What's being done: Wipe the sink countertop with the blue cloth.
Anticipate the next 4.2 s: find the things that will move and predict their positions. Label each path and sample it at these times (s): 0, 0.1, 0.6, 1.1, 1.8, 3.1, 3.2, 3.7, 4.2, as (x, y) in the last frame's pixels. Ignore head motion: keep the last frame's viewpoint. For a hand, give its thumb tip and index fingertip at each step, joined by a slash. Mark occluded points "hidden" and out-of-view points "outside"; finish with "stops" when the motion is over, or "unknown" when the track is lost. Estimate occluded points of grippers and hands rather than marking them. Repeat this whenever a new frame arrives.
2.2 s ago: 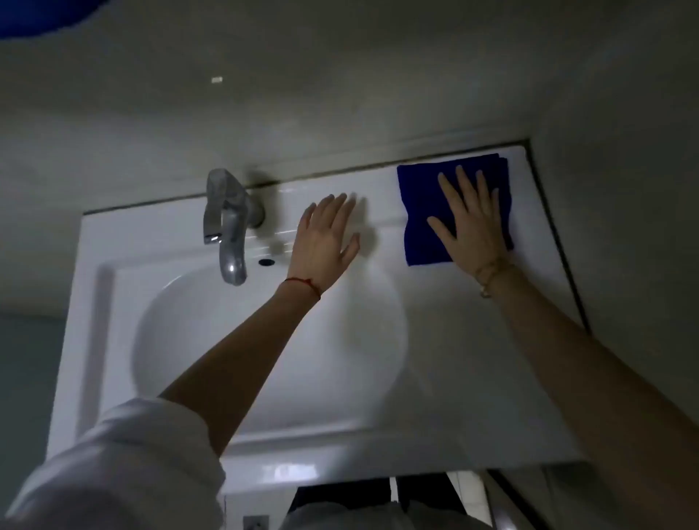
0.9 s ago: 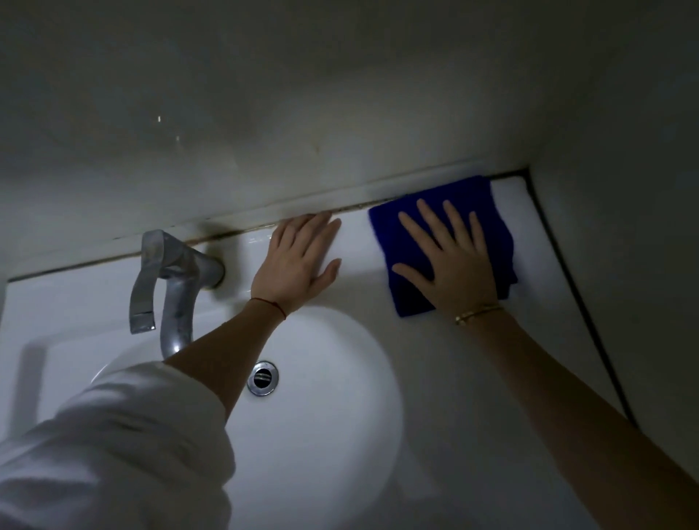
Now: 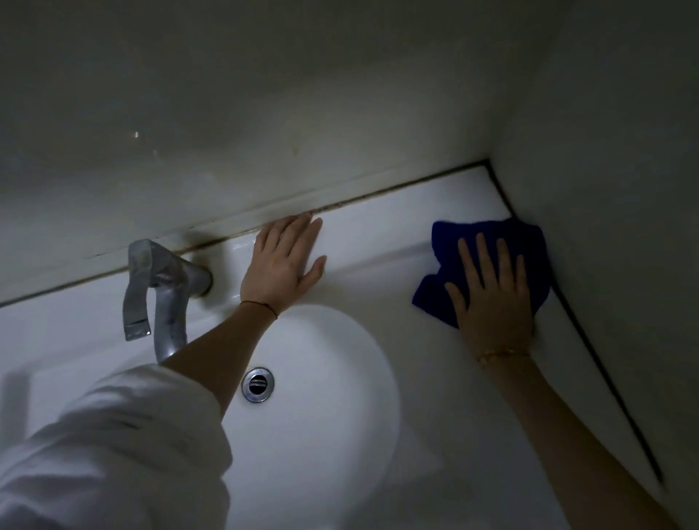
blue cloth: (486, 273) (492, 309) (452, 355) (446, 357) (452, 308) (481, 237) (458, 222) (505, 263) (491, 252)
left hand: (320, 251)/(313, 219) (321, 252)/(314, 219) (359, 258)/(360, 216) stops
right hand: (452, 281)/(472, 245) (455, 320)/(471, 284) (408, 364)/(421, 320) (401, 368)/(412, 322) (410, 307)/(430, 269) (443, 240)/(472, 206) (420, 222)/(442, 190) (471, 270)/(497, 227) (459, 256)/(475, 218)

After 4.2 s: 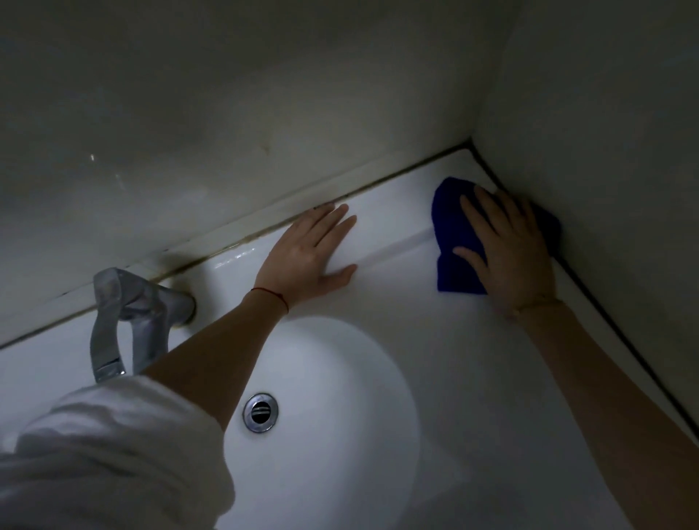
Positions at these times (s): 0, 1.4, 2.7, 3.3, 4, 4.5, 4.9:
blue cloth: (490, 235) (501, 238) (651, 447) (510, 250) (426, 219) (423, 226) (418, 231)
left hand: (353, 258)/(345, 216) (395, 258)/(396, 207) (392, 256)/(395, 210) (366, 261)/(362, 207) (366, 265)/(352, 209) stops
right hand: (457, 244)/(468, 202) (472, 243)/(491, 196) (625, 443)/(648, 400) (481, 254)/(497, 209) (389, 208)/(414, 181) (391, 223)/(403, 188) (390, 226)/(397, 195)

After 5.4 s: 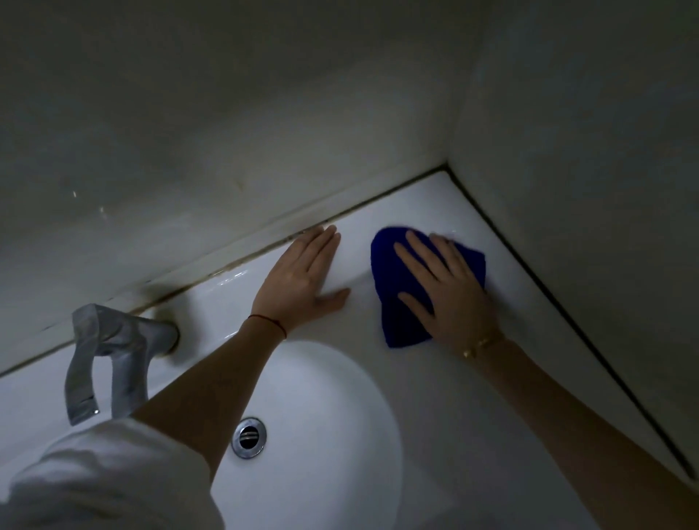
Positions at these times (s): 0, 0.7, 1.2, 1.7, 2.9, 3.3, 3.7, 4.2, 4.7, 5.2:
blue cloth: (424, 284) (446, 308) (428, 328) (419, 329) (491, 389) (473, 413) (414, 380) (408, 357) (410, 368) (413, 361)
right hand: (405, 288)/(405, 246) (417, 305)/(438, 268) (396, 336)/(404, 295) (385, 339)/(400, 295) (456, 396)/(469, 344) (441, 423)/(447, 365) (385, 394)/(389, 343) (380, 367)/(383, 323) (384, 381)/(383, 335) (389, 371)/(386, 330)

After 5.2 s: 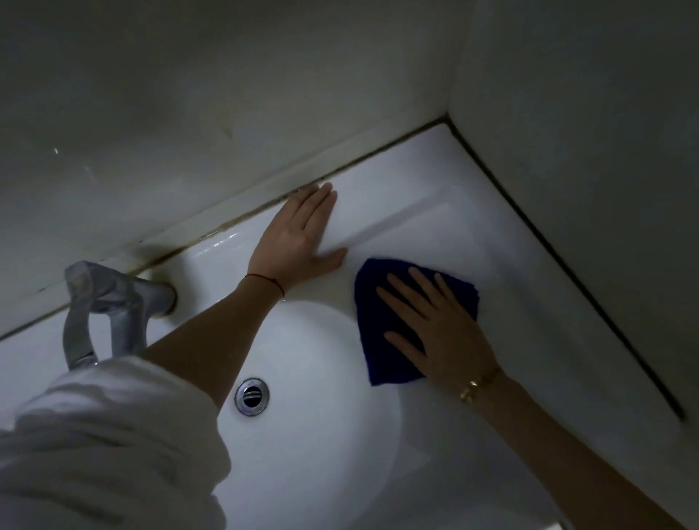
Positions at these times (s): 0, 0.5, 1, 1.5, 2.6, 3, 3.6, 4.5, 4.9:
blue cloth: (413, 318) (412, 307) (416, 322) (426, 324) (448, 290) (430, 320) (443, 273) (355, 208) (352, 210)
left hand: (341, 244)/(323, 194) (341, 243)/(323, 192) (341, 244)/(323, 193) (341, 244)/(323, 193) (341, 243)/(322, 194) (340, 243)/(321, 194) (341, 244)/(323, 194) (293, 263)/(261, 215) (293, 263)/(261, 217)
right hand: (389, 328)/(385, 288) (388, 317)/(386, 276) (393, 331)/(388, 290) (403, 329)/(401, 289) (418, 297)/(426, 257) (399, 329)/(404, 286) (412, 280)/(423, 242) (332, 210)/(335, 181) (316, 225)/(330, 188)

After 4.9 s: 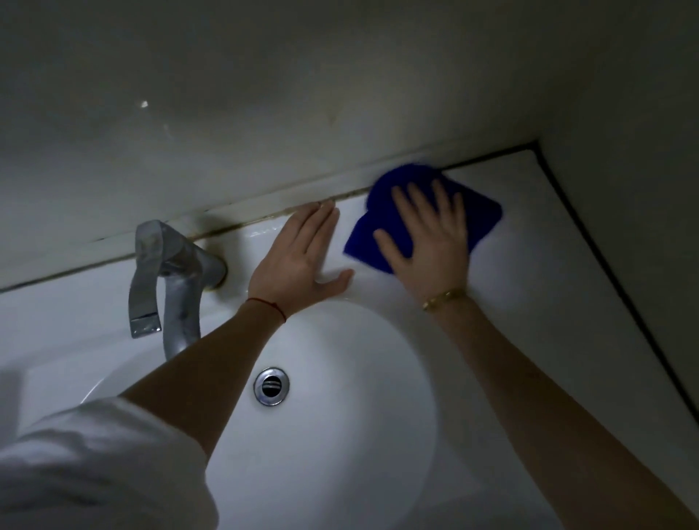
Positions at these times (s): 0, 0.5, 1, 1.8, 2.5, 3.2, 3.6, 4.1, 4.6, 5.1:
blue cloth: (422, 222) (415, 225) (529, 220) (557, 261) (565, 273) (539, 221) (513, 204) (531, 212) (554, 245) (573, 281)
left hand: (348, 264)/(326, 211) (349, 266)/(327, 210) (353, 264)/(331, 210) (413, 255)/(414, 202) stops
right hand: (383, 230)/(401, 196) (384, 229)/(390, 196) (492, 225)/(517, 186) (526, 267)/(541, 220) (531, 279)/(550, 230) (515, 215)/(526, 182) (481, 198)/(494, 170) (499, 219)/(517, 183) (521, 255)/(541, 208) (537, 288)/(559, 238)

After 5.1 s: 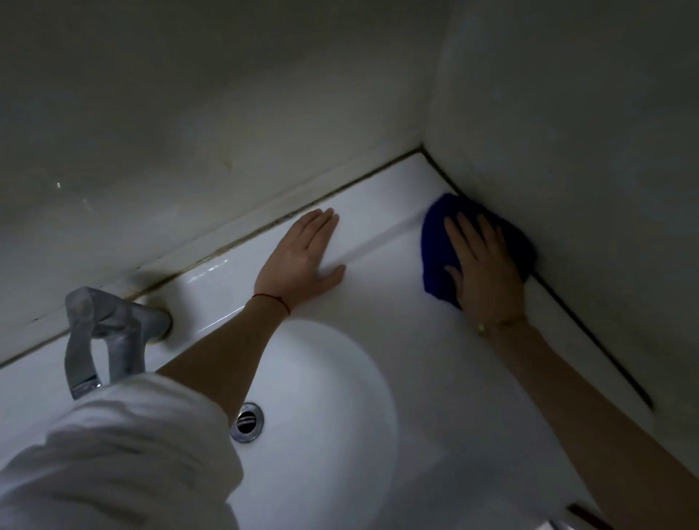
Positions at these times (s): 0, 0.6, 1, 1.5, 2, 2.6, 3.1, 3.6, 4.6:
blue cloth: (474, 250) (533, 325) (576, 376) (457, 230) (412, 206) (403, 203) (403, 212) (407, 286) (397, 324)
left hand: (339, 261)/(329, 215) (340, 265)/(329, 217) (340, 264)/(328, 217) (338, 261)/(327, 216) (336, 262)/(319, 213) (295, 283)/(265, 235) stops
right hand: (450, 263)/(454, 218) (500, 341)/(510, 288) (534, 387)/(565, 342) (433, 241)/(442, 199) (386, 208)/(389, 179) (372, 203)/(387, 175) (373, 215)/(380, 185) (377, 308)/(386, 268) (358, 338)/(375, 284)

